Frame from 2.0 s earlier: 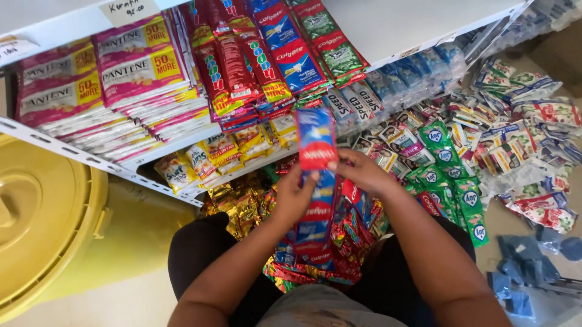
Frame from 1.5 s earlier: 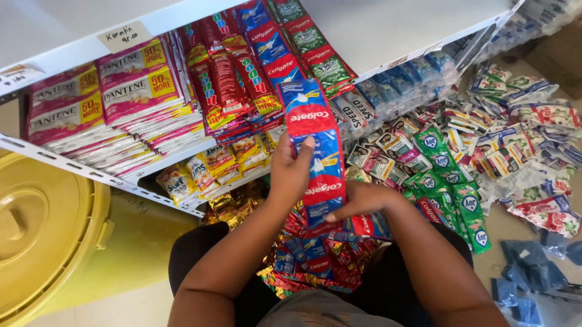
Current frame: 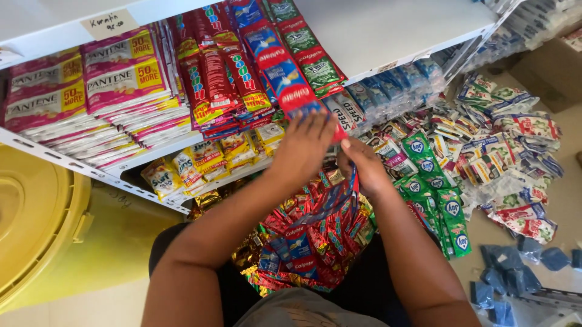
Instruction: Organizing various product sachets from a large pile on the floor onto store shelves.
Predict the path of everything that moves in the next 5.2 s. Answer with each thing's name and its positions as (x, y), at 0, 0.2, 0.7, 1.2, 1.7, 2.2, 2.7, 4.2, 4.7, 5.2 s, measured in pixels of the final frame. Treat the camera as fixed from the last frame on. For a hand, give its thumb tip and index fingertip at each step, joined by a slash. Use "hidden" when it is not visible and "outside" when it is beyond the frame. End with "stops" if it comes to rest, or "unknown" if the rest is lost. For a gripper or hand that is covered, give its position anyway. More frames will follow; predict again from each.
red and blue Colgate sachet strip: (289, 86) (271, 51) (263, 44) (244, 118) stops
bunch of long red and blue Colgate sachet strips: (333, 200) (336, 202) (336, 201) (342, 186) (311, 169) (293, 160) (331, 159) (371, 141) (347, 151) (291, 199)
left hand: (319, 140)/(330, 112) (302, 94)/(311, 71) (287, 85)/(288, 68) (320, 177)/(317, 158) (303, 176)/(306, 177) (282, 164)/(293, 159) (306, 185)/(312, 179) (313, 204)/(316, 198) (270, 173)/(272, 164) (260, 168)/(266, 163)
right hand: (345, 142)/(331, 143) (346, 143)/(330, 134) (344, 142)/(328, 135) (349, 133)/(332, 137) (339, 145)/(327, 140) (307, 178)/(294, 150) (349, 142)/(346, 139) (416, 110)/(408, 98) (410, 126)/(401, 129) (366, 182)/(352, 177)

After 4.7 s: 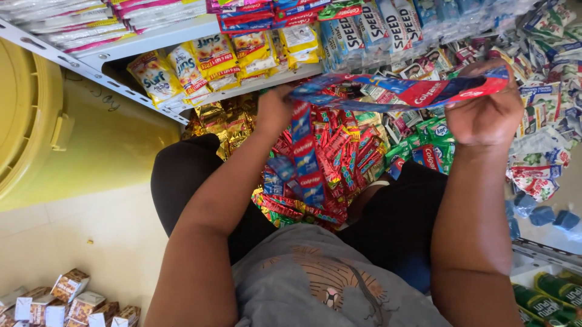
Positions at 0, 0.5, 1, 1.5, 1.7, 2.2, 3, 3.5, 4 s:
bunch of long red and blue Colgate sachet strips: (396, 93) (309, 135) (315, 120) (338, 94) (339, 97) (348, 98) (378, 103) (380, 103) (357, 117)
left hand: (289, 98)/(294, 87) (281, 89)/(289, 85) (303, 114)/(314, 110) (273, 123)/(268, 108) (255, 146)/(252, 134) (252, 163)/(247, 161) (264, 166)/(252, 152) (259, 163)/(253, 155) (281, 137)/(288, 125)
right hand: (500, 79)/(484, 80) (410, 137)/(392, 127) (327, 135)/(329, 101) (381, 68)/(396, 62) (408, 54)/(423, 52) (434, 60)/(448, 61) (491, 51)/(506, 54) (485, 56)/(500, 59) (450, 68)/(464, 68)

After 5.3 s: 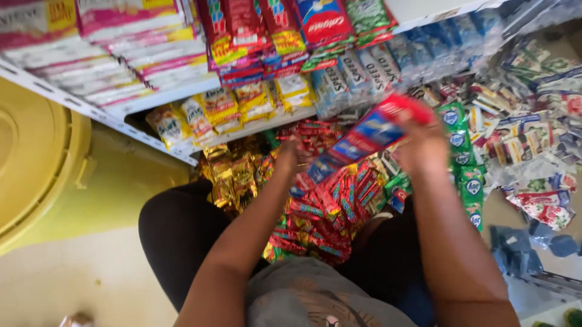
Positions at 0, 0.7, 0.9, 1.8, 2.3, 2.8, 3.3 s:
bunch of long red and blue Colgate sachet strips: (362, 138) (378, 128) (379, 132) (350, 158) (351, 171) (368, 127) (378, 110)
left hand: (295, 137)/(299, 141) (275, 185)/(268, 190) (274, 186)/(271, 194) (228, 168)/(216, 169) (276, 144)/(280, 140) (349, 129)/(356, 127) (364, 127)/(356, 113)
right hand: (404, 113)/(407, 98) (463, 97)/(463, 82) (467, 99)/(466, 83) (498, 110)/(477, 119) (444, 127)/(426, 136) (386, 122)/(390, 120) (404, 119)/(410, 90)

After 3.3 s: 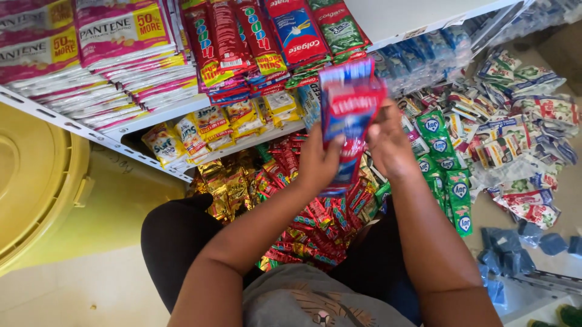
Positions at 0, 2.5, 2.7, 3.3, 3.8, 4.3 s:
bunch of long red and blue Colgate sachet strips: (349, 118) hidden (267, 84) stops
red and yellow Hapee sachet strips: hidden hidden hidden hidden (313, 183) (311, 171)
right hand: (375, 124)/(378, 98) (367, 139)/(366, 125) (373, 136)/(371, 125) (321, 227)/(327, 200) (328, 211)/(331, 199) (321, 171)/(312, 164)

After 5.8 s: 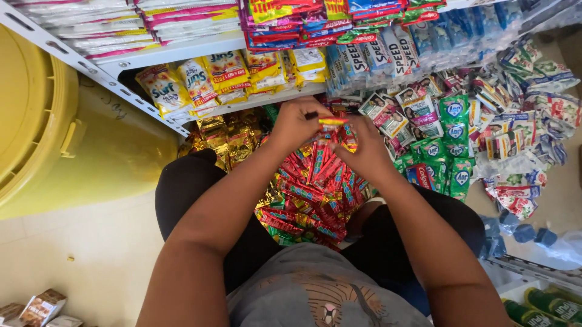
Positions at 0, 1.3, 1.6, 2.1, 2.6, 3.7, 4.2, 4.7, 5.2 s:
red and yellow Hapee sachet strips: (333, 127) (295, 117) (312, 110) (304, 62) (253, 58) (344, 138) (358, 138) (313, 98) (297, 113)
left hand: (317, 121)/(327, 113) (320, 126)/(301, 107) (347, 130)/(322, 101) outside outside (351, 131)/(347, 109) (355, 131)/(354, 102) (336, 104)/(319, 88) (270, 46)/(254, 45)
right hand: (331, 147)/(343, 118) (317, 137)/(310, 105) (301, 154)/(295, 127) (297, 180)/(291, 159) (339, 180)/(329, 158) (351, 130)/(337, 123) (340, 136)/(335, 125) (328, 112)/(328, 102) (319, 131)/(295, 138)

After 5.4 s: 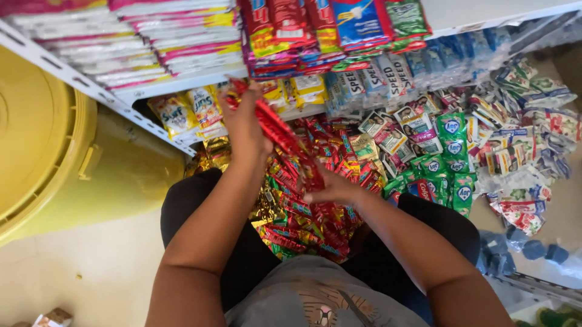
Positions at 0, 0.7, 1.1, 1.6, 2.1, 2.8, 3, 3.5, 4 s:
red and yellow Hapee sachet strips: (286, 141) (347, 60) (342, 80) (328, 81) (319, 72) (324, 1) outside (342, 7) (284, 57)
left hand: (252, 87)/(237, 84) outside (330, 64)/(299, 37) (370, 179)/(329, 138) (335, 136)/(322, 105) (337, 17)/(328, 4) outside outside (329, 129)/(326, 106)
right hand: (307, 198)/(301, 161) (374, 164)/(379, 110) (371, 152)/(373, 105) (357, 152)/(354, 117) (390, 124)/(372, 106) (384, 122)/(372, 106) (381, 124)/(371, 107) (361, 146)/(359, 122) (346, 173)/(344, 145)

